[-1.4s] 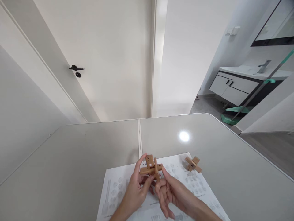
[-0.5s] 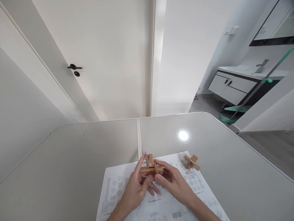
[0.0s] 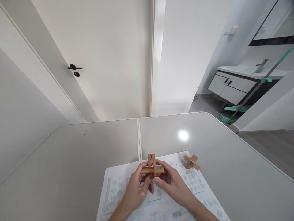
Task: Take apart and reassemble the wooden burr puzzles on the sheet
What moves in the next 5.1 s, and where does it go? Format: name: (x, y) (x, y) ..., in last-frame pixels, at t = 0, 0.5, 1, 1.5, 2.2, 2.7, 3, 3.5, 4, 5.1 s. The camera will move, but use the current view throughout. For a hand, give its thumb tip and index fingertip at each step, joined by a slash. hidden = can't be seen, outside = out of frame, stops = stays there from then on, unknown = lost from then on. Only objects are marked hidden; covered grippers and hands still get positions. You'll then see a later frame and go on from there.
reddish flat-plank wooden burr puzzle: (153, 168) (154, 170) (155, 169) (156, 167) (162, 161) (175, 149) stops
left hand: (154, 173)/(153, 162) (156, 178)/(147, 155) (157, 178)/(147, 155) (158, 176)/(148, 154) (157, 181)/(153, 157) (151, 177)/(156, 174) (151, 179)/(156, 179) (150, 185)/(155, 186) outside/(101, 198) outside/(101, 201)
right hand: (154, 178)/(151, 161) (153, 181)/(152, 164) (153, 180)/(156, 160) (155, 179)/(159, 160) (162, 180)/(162, 157) (174, 163)/(173, 147) (177, 161)/(177, 143) (241, 220)/(226, 204) outside outside

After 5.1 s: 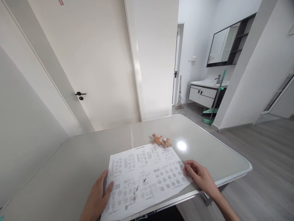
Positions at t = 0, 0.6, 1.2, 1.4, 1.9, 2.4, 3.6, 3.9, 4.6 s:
pale square-bar wooden burr puzzle: (166, 143) (166, 143) (166, 143) (166, 143) (166, 143) (166, 143) (167, 146) (164, 146) (149, 171)
left hand: (110, 183)/(108, 171) (107, 182)/(106, 173) (107, 183)/(106, 173) (107, 183)/(106, 173) (106, 183)/(106, 174) (106, 184)/(106, 175) (106, 185)/(108, 175) (105, 185)/(106, 174) (143, 176)/(150, 166)
right hand: (186, 165)/(184, 166) (186, 165)/(184, 166) (185, 165)/(183, 166) (185, 165)/(184, 166) (185, 166)/(183, 167) (184, 166)/(183, 167) (162, 145)/(162, 144) (164, 147)/(165, 150) (151, 181)/(149, 176)

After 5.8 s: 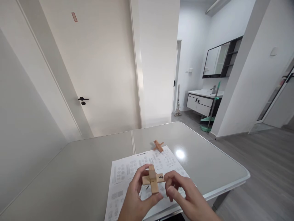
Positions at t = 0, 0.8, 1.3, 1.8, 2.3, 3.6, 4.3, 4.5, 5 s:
pale square-bar wooden burr puzzle: (153, 179) (159, 193) (159, 193) (162, 211) (159, 212) (157, 181) (159, 176) (158, 178) (159, 175)
left hand: (162, 193)/(151, 167) outside/(164, 181) outside/(163, 180) outside/(174, 206) outside/(171, 204) (165, 185)/(157, 168) (125, 170)/(120, 160) (122, 171)/(118, 162) (153, 179)/(153, 180)
right hand: (165, 186)/(164, 189) (159, 204)/(160, 207) (160, 205)/(158, 206) outside/(155, 213) outside/(153, 213) (163, 183)/(156, 187) (164, 178)/(161, 186) (163, 179)/(161, 188) (163, 178)/(160, 185)

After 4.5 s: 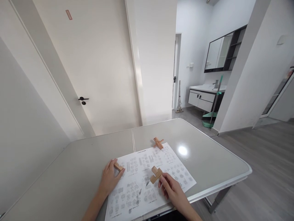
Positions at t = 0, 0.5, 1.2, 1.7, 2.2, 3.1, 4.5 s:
pale square-bar wooden burr puzzle: (156, 174) (157, 172) (156, 177) (150, 175) (123, 163) (123, 165) (120, 166)
left hand: (122, 168)/(118, 160) (151, 176)/(152, 177) (158, 180)/(154, 194) (118, 178)/(111, 191) (115, 173)/(112, 183) (128, 164)/(124, 157) (125, 165)/(122, 160)
right hand: (161, 176)/(160, 185) (161, 175)/(159, 181) (157, 182)/(158, 182) (152, 180)/(154, 180) (126, 165)/(127, 165) (156, 176)/(155, 180) (156, 178)/(154, 182)

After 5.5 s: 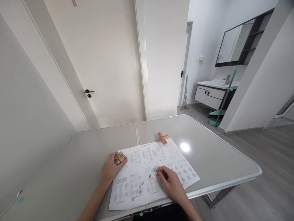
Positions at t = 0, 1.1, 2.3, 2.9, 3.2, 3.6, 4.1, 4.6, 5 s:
reddish flat-plank wooden burr puzzle: (162, 138) (161, 135) (158, 166) (161, 166) (162, 166) (167, 161) (171, 165) (168, 167) (170, 169)
left hand: (125, 159)/(118, 153) (124, 159)/(118, 153) (153, 165)/(155, 167) (157, 166)/(159, 164) (167, 186)/(158, 151) (171, 180)/(163, 150) (170, 179)/(165, 162) (173, 194)/(163, 151) (172, 193)/(166, 154)
right hand: (158, 171)/(157, 175) (161, 137)/(162, 139) (165, 165)/(165, 168) (166, 168)/(168, 172) (165, 168)/(165, 170) (168, 165)/(165, 167) (167, 170)/(164, 175) (169, 165)/(167, 170) (171, 164)/(166, 161)

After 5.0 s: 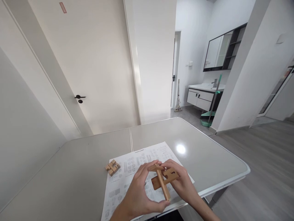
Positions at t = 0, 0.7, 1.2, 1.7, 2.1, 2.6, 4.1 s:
reddish flat-plank wooden burr puzzle: (164, 179) (151, 164) (148, 168) (145, 168) (148, 173) (150, 176) (149, 176)
left hand: (166, 204)/(159, 162) (150, 166)/(153, 158) (145, 165)/(147, 161) (143, 166)/(142, 161) (143, 166)/(148, 160) (143, 167)/(153, 161) (145, 173)/(146, 163)
right hand: (165, 172)/(160, 170) (157, 162)/(155, 163) (160, 165)/(158, 168) (158, 165)/(156, 165) (154, 167)/(151, 171) (158, 170)/(154, 174) (160, 175)/(158, 180)

